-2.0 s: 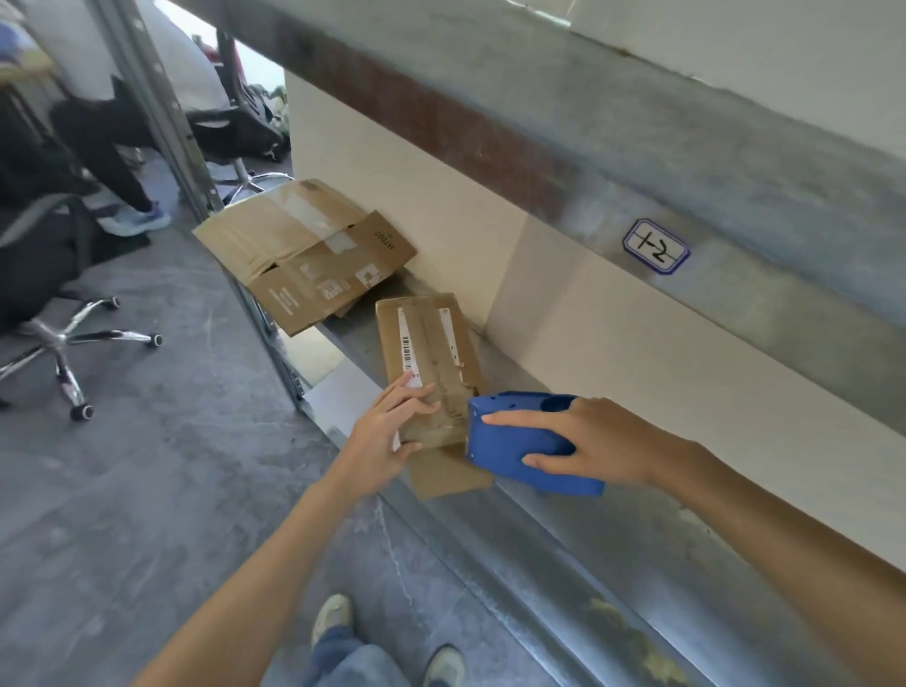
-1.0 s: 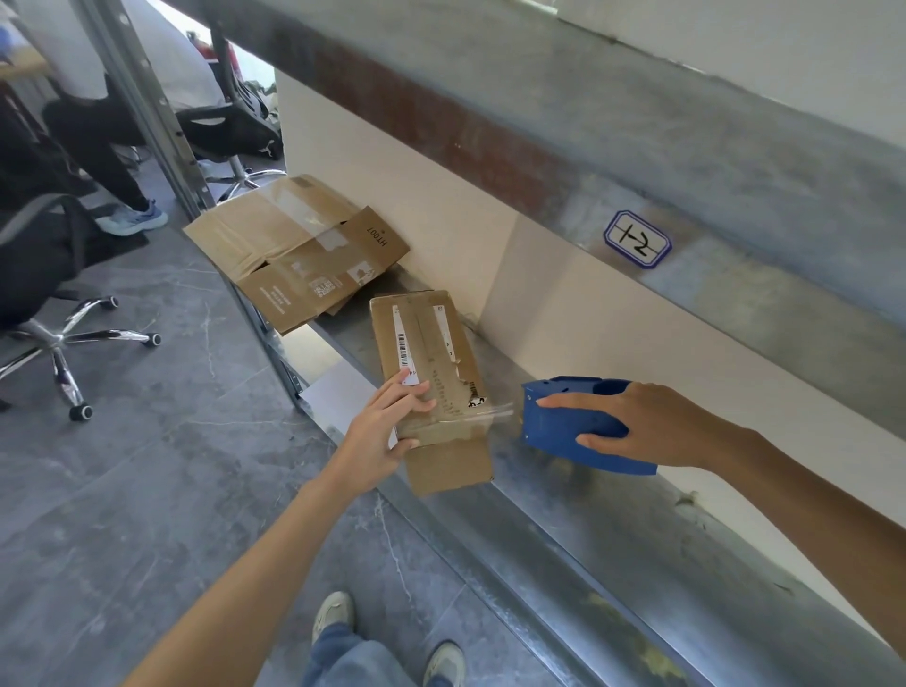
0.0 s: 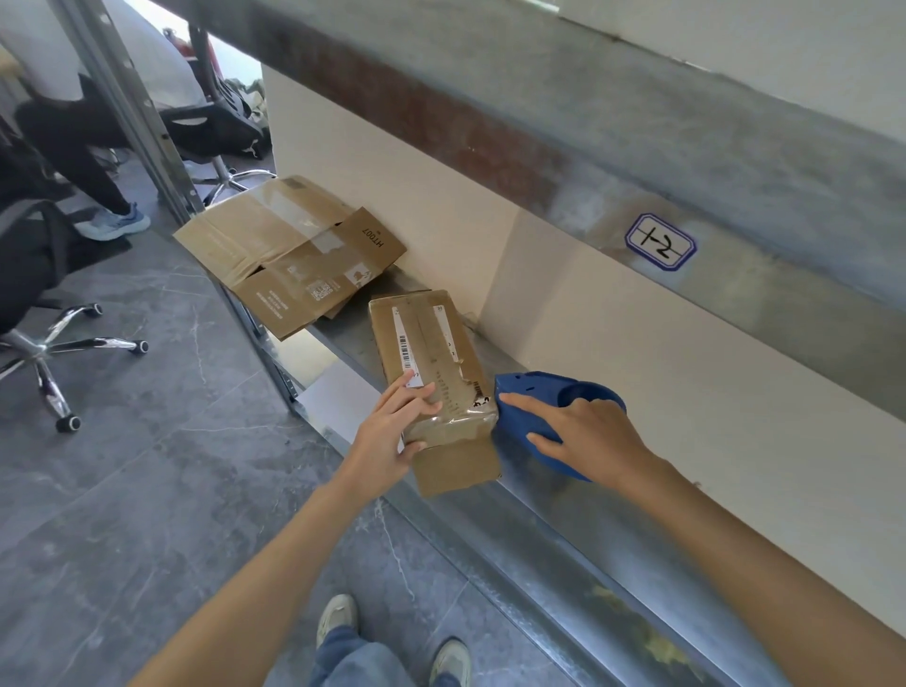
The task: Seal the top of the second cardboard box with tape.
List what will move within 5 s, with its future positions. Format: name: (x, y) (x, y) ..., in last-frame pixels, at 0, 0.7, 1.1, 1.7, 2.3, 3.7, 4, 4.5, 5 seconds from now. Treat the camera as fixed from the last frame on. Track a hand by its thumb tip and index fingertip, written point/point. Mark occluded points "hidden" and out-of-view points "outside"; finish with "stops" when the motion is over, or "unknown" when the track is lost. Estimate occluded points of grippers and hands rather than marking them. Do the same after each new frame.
left hand: (426, 444)/(437, 409) (427, 443)/(436, 407) (429, 444)/(436, 408) (438, 431)/(437, 407) (427, 414)/(437, 402) (396, 408)/(415, 392) (407, 414)/(417, 396) (396, 409)/(414, 391) (404, 407)/(416, 393)
right hand: (534, 440)/(511, 394) (539, 419)/(560, 374) (537, 423)/(562, 383) (457, 427)/(456, 391) (461, 406)/(455, 389) (478, 396)/(454, 370) (466, 404)/(453, 371) (469, 396)/(451, 371) (462, 394)/(451, 372)

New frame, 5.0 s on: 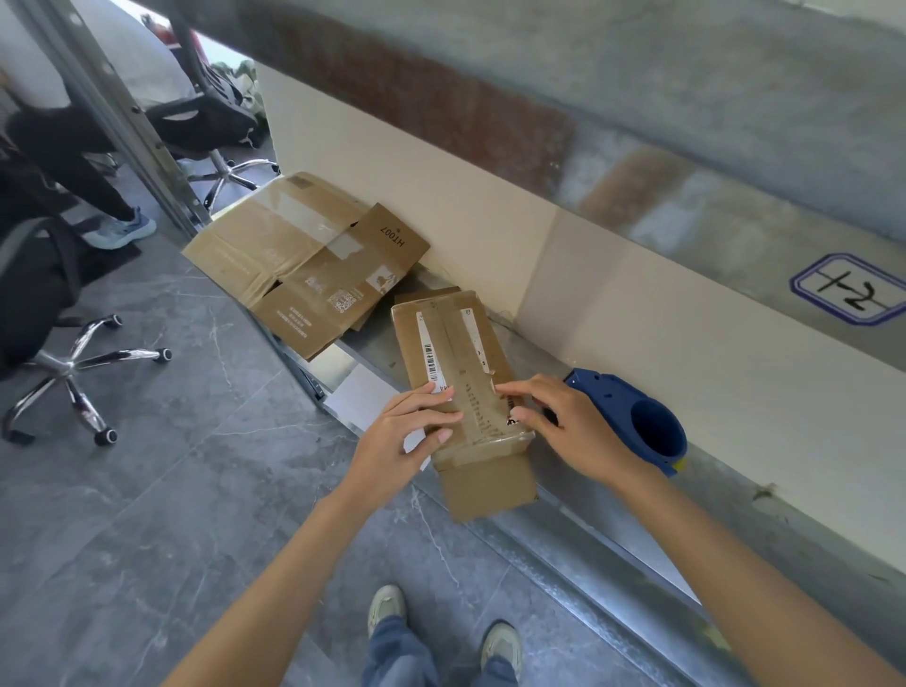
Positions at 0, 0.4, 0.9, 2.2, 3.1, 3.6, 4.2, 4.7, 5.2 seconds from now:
small Kasimir cardboard box: (462, 395) (461, 395) (462, 397) (463, 393) (467, 400) (461, 393) (460, 393) (452, 396) (394, 360)
left hand: (449, 430)/(460, 412) (452, 432)/(460, 415) (456, 440)/(462, 414) (476, 450)/(459, 420) (459, 431)/(461, 417) (429, 374)/(426, 297) (432, 381)/(422, 303) (415, 369)/(403, 324) (332, 367)/(326, 318)
right hand: (511, 410)/(495, 386) (514, 414)/(497, 391) (521, 412)/(498, 391) (480, 448)/(495, 401) (485, 435)/(493, 396) (483, 437)/(499, 371) (506, 439)/(545, 403) (459, 460)/(525, 414) (458, 409)/(479, 346)

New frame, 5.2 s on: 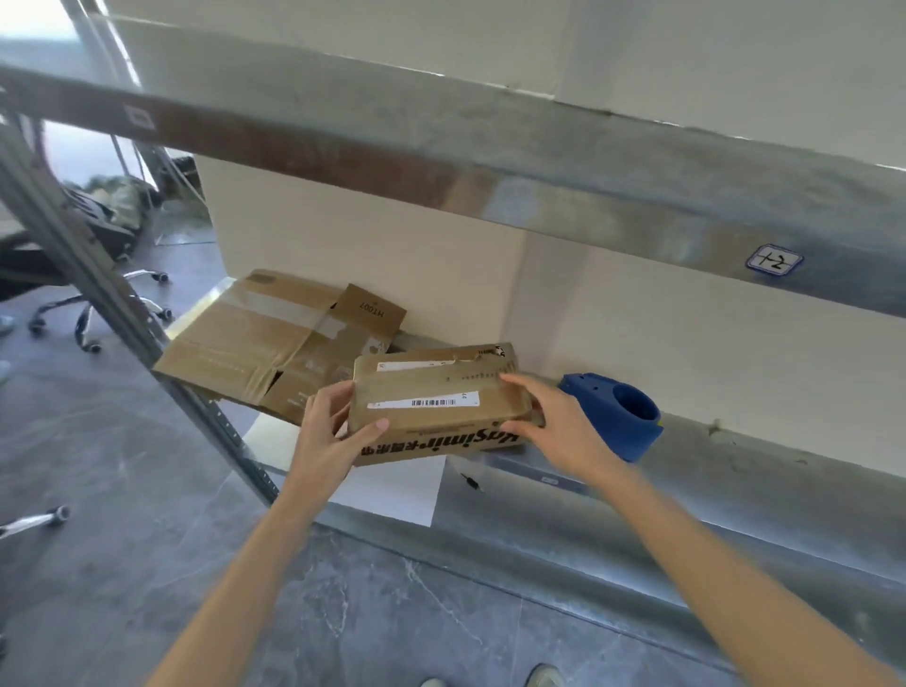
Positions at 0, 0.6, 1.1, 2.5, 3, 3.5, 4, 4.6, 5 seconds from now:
small Kasimir cardboard box: (437, 404) (442, 411) (459, 404) (464, 381) (460, 387) (469, 399) (470, 391) (511, 368) (669, 395)
left hand: (390, 424)/(364, 385) (431, 477)/(373, 427) (416, 445)/(368, 405) (409, 426)/(376, 378) (397, 427)/(362, 375) (413, 443)/(385, 373) (417, 436)/(378, 354) (457, 404)/(416, 337) (591, 417)/(552, 342)
right hand: (501, 428)/(500, 373) (485, 417)/(472, 363) (492, 389)/(488, 344) (519, 387)/(539, 332) (523, 402)/(553, 363) (546, 354)/(558, 376) (533, 372)/(554, 350) (572, 389)/(606, 346) (725, 424)/(782, 370)

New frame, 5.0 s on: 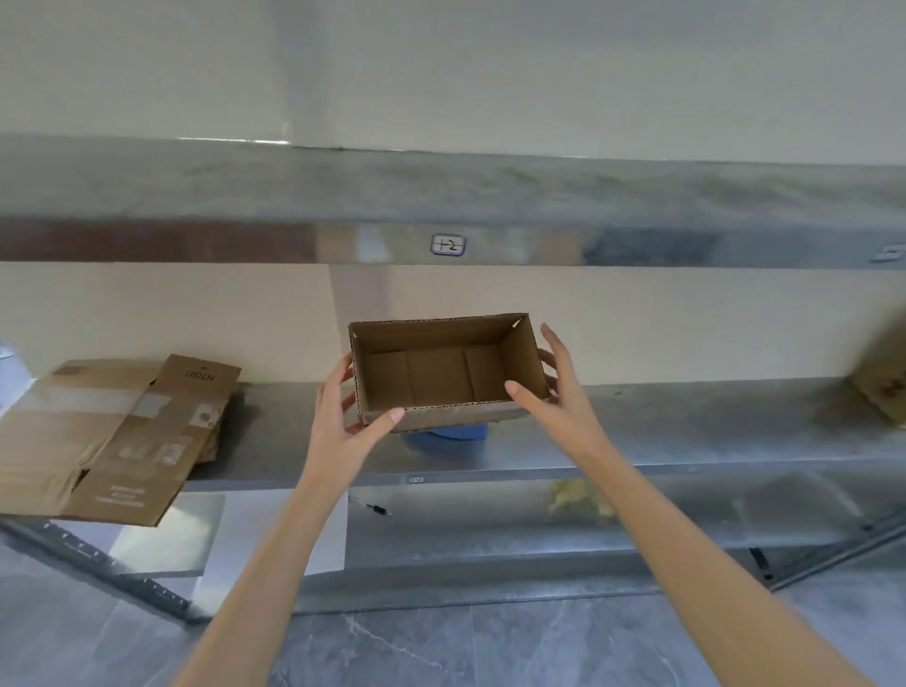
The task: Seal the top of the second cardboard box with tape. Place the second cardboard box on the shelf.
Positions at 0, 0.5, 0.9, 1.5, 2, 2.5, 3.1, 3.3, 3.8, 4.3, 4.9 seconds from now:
small Kasimir cardboard box: (447, 371) (631, 383) (734, 393) (742, 404) (734, 411) (729, 402) (741, 393) (749, 388) (749, 388) (749, 388) hidden
left hand: (401, 410)/(354, 353) (669, 414)/(620, 356) (808, 399)/(757, 352) (826, 368)/(774, 343) (838, 384)/(787, 357) (835, 381)/(793, 355) (848, 356)/(806, 330) (851, 356)/(806, 323) (748, 403)/(672, 370) (458, 473)/(394, 434) (195, 440)/(133, 405)
right hand: (507, 382)/(540, 326) (798, 408)/(816, 360) outside outside outside outside outside outside (772, 375)/(738, 329) (510, 407)/(486, 353) (267, 395)/(262, 334)

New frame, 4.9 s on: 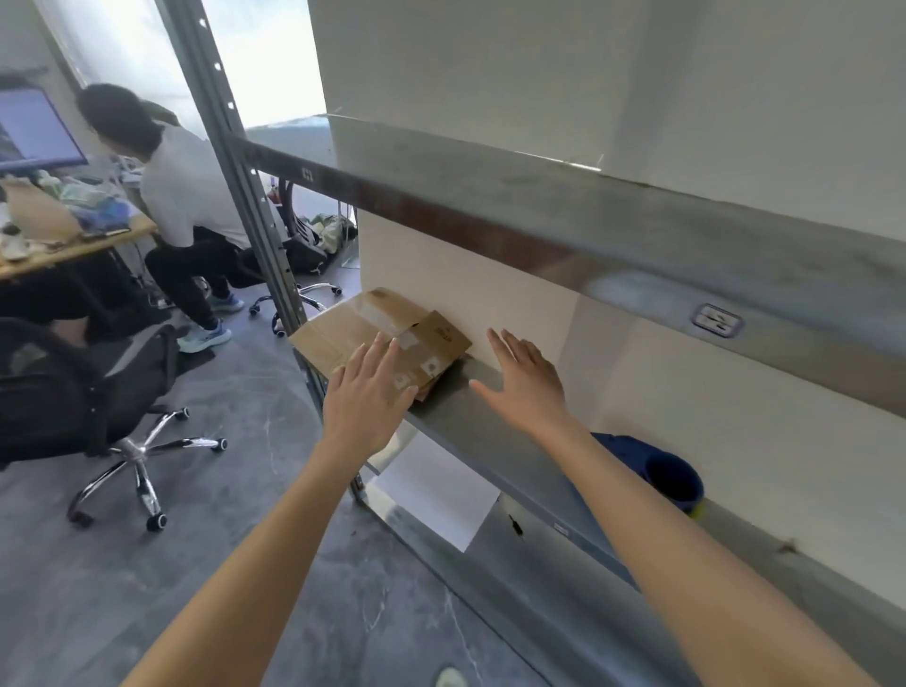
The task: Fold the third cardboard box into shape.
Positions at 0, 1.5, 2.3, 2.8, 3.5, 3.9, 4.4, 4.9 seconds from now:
cardboard box with white tape stripe: (382, 340) (370, 345) (420, 331) (498, 372) (526, 394) (526, 385) (486, 373) (496, 378)
left hand: (413, 381)/(392, 336) (351, 320)/(346, 292) (405, 312)/(387, 260) (474, 380)/(441, 316) (478, 416)/(457, 351) (469, 402)/(458, 349) (454, 330)/(449, 298) (468, 334)/(484, 304)
right hand: (474, 376)/(495, 325) (385, 343)/(436, 342) (440, 333)/(525, 326) (529, 399)/(583, 358) (553, 419)/(611, 388) (548, 427)/(612, 393) (553, 366)/(600, 360) (571, 383)/(593, 358)

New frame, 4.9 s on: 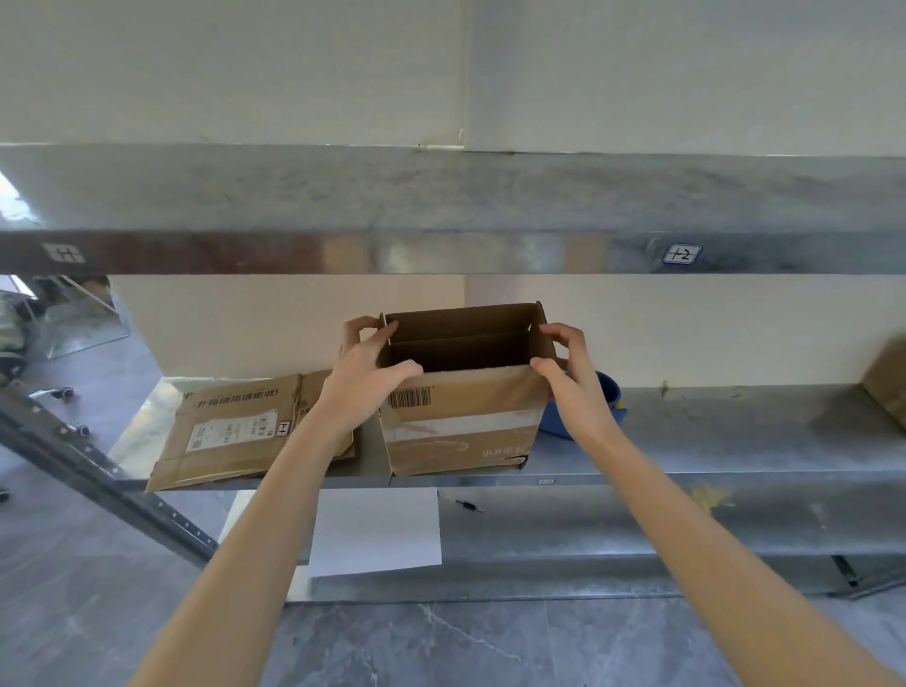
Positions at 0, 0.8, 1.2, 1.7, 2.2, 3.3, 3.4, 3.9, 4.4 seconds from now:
cardboard box with white tape stripe: (462, 390) (464, 389) (468, 387) (458, 386) (446, 389) (446, 386) (445, 386) (435, 388) (425, 394)
left hand: (422, 363)/(396, 322) (435, 368)/(398, 312) (446, 383)/(404, 314) (428, 384)/(409, 352) (419, 413)/(399, 371) (417, 426)/(396, 333) (418, 426)/(396, 333) (406, 401)/(385, 342) (401, 400)/(382, 343)
right hand: (535, 357)/(542, 325) (535, 351)/(544, 323) (536, 373)/(541, 320) (518, 368)/(531, 316) (501, 375)/(502, 329) (511, 385)/(496, 325) (507, 384)/(494, 328) (485, 373)/(477, 357) (476, 388)/(483, 357)

